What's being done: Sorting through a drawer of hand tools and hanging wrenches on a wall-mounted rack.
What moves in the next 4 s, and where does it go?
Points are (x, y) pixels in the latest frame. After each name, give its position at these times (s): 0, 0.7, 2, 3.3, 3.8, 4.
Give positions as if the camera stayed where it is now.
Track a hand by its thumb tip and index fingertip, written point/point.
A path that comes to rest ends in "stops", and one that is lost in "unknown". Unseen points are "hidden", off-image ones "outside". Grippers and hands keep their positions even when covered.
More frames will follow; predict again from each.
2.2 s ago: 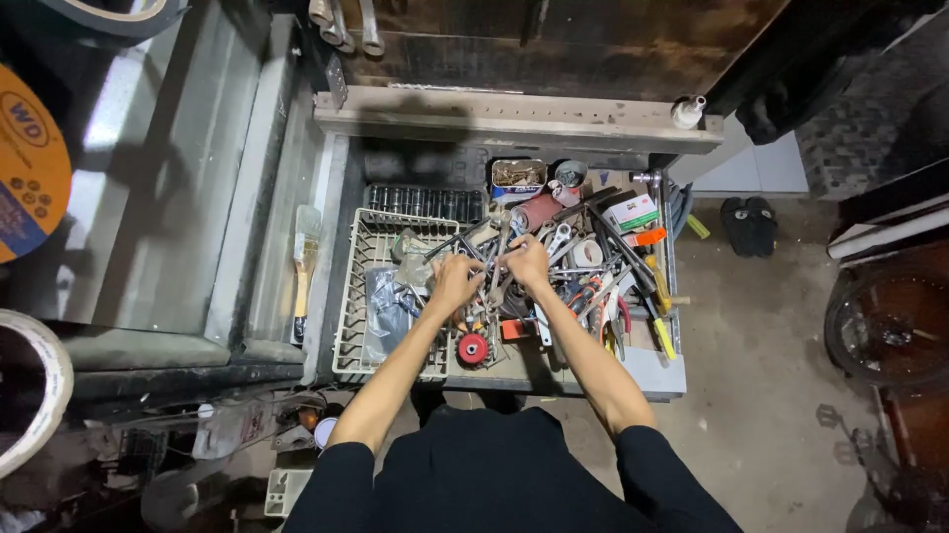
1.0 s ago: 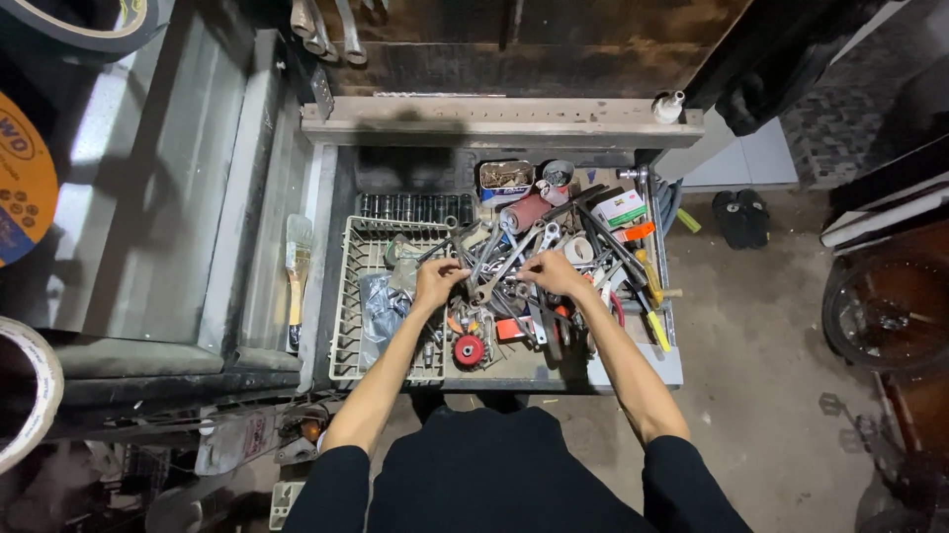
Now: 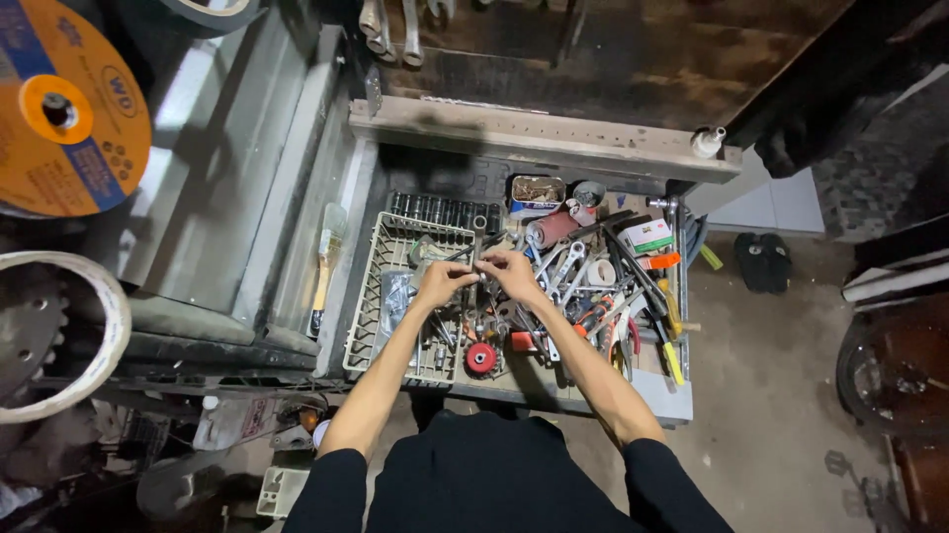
long dull steel ring wrench: (476, 264) (432, 167) outside outside (346, 1) (346, 1)
left hand: (479, 276)/(474, 268) (427, 206)/(424, 191) outside outside outside (354, 26)/(357, 6)
right hand: (476, 262)/(478, 258) (427, 171)/(424, 163) outside outside outside outside

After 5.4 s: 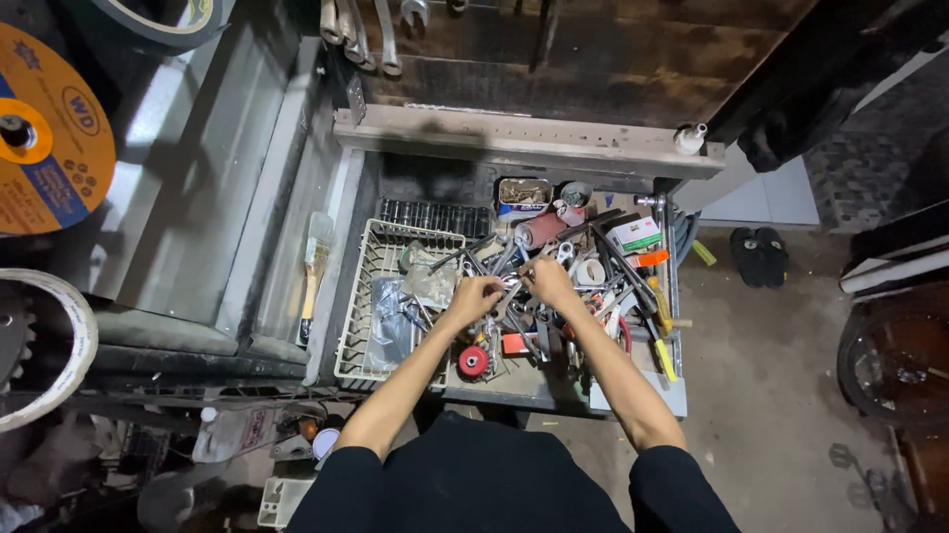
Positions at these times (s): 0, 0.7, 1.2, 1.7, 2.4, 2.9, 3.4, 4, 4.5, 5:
left hand: (500, 299)/(508, 292) (507, 311)/(511, 305) (511, 317)/(510, 308) (496, 303)/(504, 292) (536, 315)/(547, 309) (499, 292)/(508, 284) (497, 294)/(506, 294) (470, 273)/(486, 268) (503, 299)/(497, 288) (492, 281)/(493, 268)
right hand: (521, 279)/(523, 269) (527, 288)/(526, 278) (546, 292)/(544, 287) (565, 291)/(560, 288) (560, 293)/(557, 287) (560, 292)/(558, 285) (556, 299)/(555, 290) (551, 302)/(551, 287) (556, 304)/(551, 284) (559, 308)/(558, 294)

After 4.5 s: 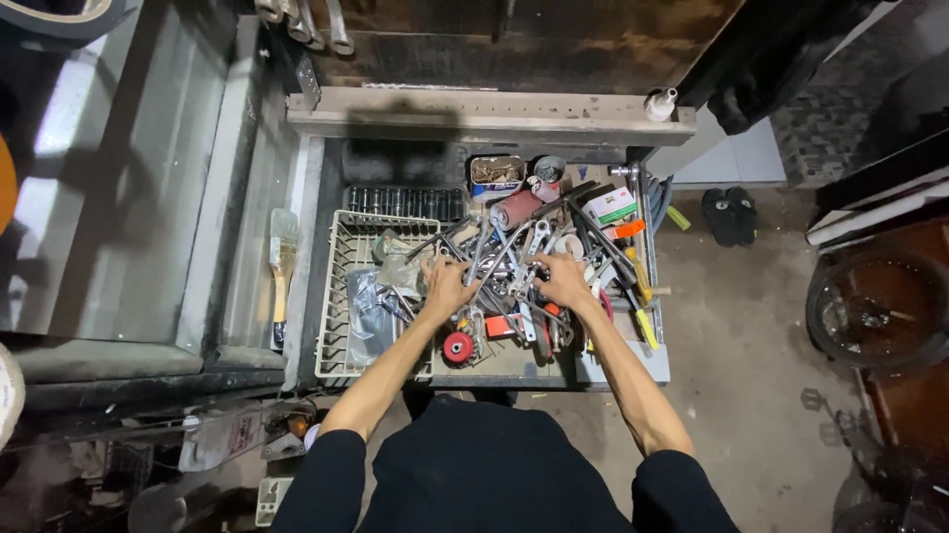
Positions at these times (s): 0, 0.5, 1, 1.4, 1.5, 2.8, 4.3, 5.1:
shiny steel ring wrench: hidden hidden (510, 280) (546, 267) (553, 265) (417, 171) outside outside
left hand: (478, 282)/(471, 271) (465, 264)/(465, 251) (496, 291)/(498, 280) (530, 270)/(536, 257) (536, 262)/(542, 246) (429, 187)/(430, 172) outside (296, 2)/outside
right hand: (531, 283)/(525, 263) (535, 287)/(533, 272) (552, 273)/(558, 265) (573, 256)/(572, 251) (578, 245)/(576, 241) (408, 167)/(415, 157) outside outside

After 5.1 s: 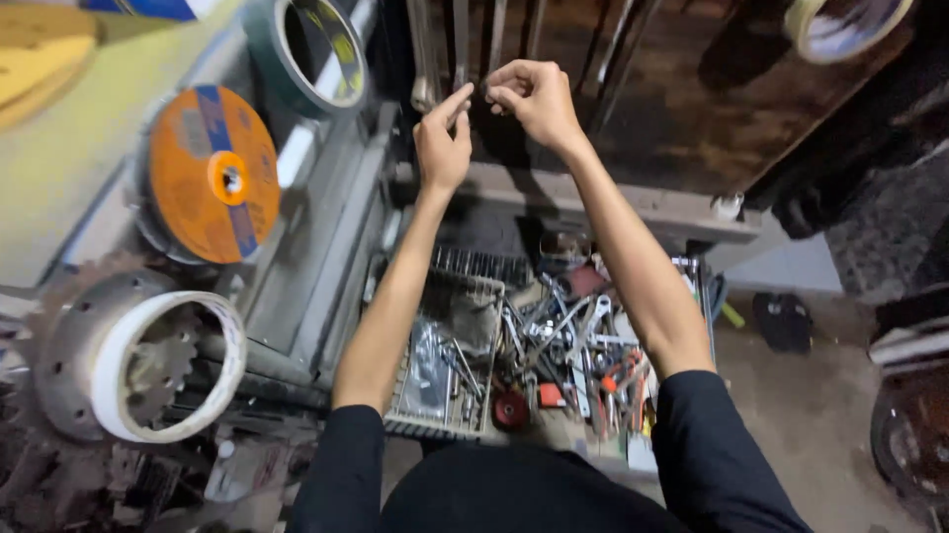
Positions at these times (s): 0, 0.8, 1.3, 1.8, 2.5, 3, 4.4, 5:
left hand: (460, 113)/(471, 84) (510, 293)/(520, 288) (521, 337)/(528, 328) (546, 350)/(549, 347) (532, 346)/(539, 343) (527, 343)/(533, 337) (512, 321)/(513, 315) (525, 331)/(528, 328)
right hand: (489, 88)/(488, 87) (550, 302)/(552, 296) (593, 345)/(588, 336) (599, 351)/(594, 347) (594, 348)/(595, 338) (596, 341)/(598, 333) (561, 351)/(546, 327) (556, 342)/(551, 336)

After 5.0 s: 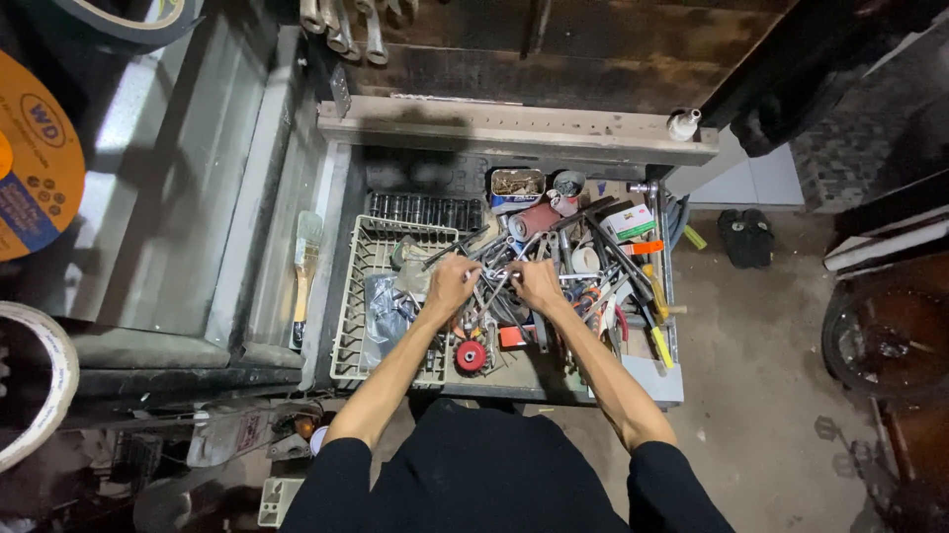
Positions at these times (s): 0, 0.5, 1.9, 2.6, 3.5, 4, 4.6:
large steel combination wrench: (495, 281) (495, 279) (460, 197) (411, 40) outside outside outside
left hand: (479, 273)/(482, 270) (486, 298)/(493, 295) (461, 236)/(457, 225) (418, 108)/(409, 93) outside outside (369, 1)/outside
right hand: (514, 281)/(509, 276) (503, 275)/(500, 263) (459, 220)/(461, 208) (410, 77)/(413, 57) outside outside outside

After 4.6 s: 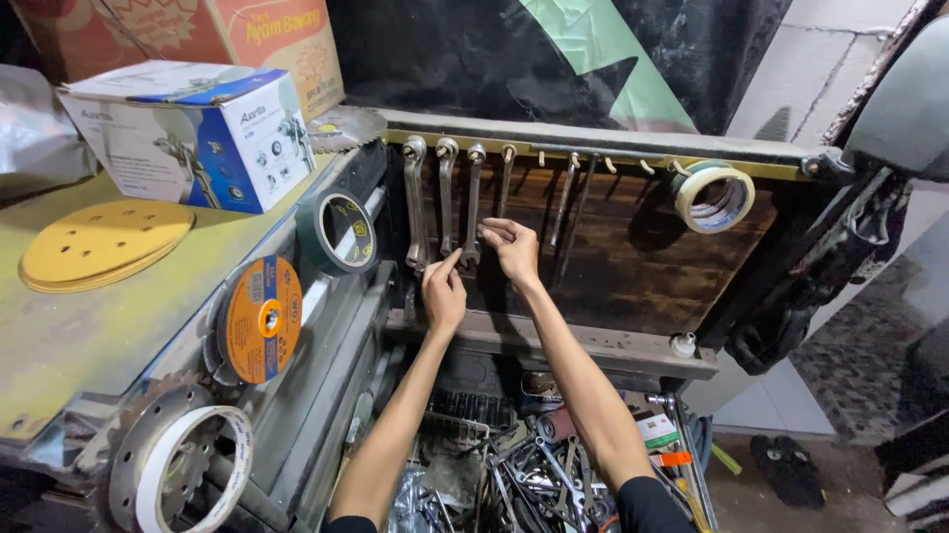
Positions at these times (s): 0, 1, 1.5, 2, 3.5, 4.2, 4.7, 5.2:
small silver wrench: hidden hidden hidden hidden (518, 496) (514, 497) (486, 448) (476, 393)
left hand: (452, 272)/(459, 250) (494, 450)/(502, 443) (502, 494)/(515, 490) (486, 496)/(505, 490) (518, 508)/(517, 501) (513, 514)/(509, 502) (491, 480)/(484, 470) (477, 424)/(477, 411)
right hand: (482, 231)/(482, 217) (520, 446)/(517, 435) (563, 500)/(566, 494) (562, 513)/(567, 508) (518, 528)/(518, 515) (511, 504)/(516, 501) (482, 452)/(486, 450) (475, 402)/(476, 395)

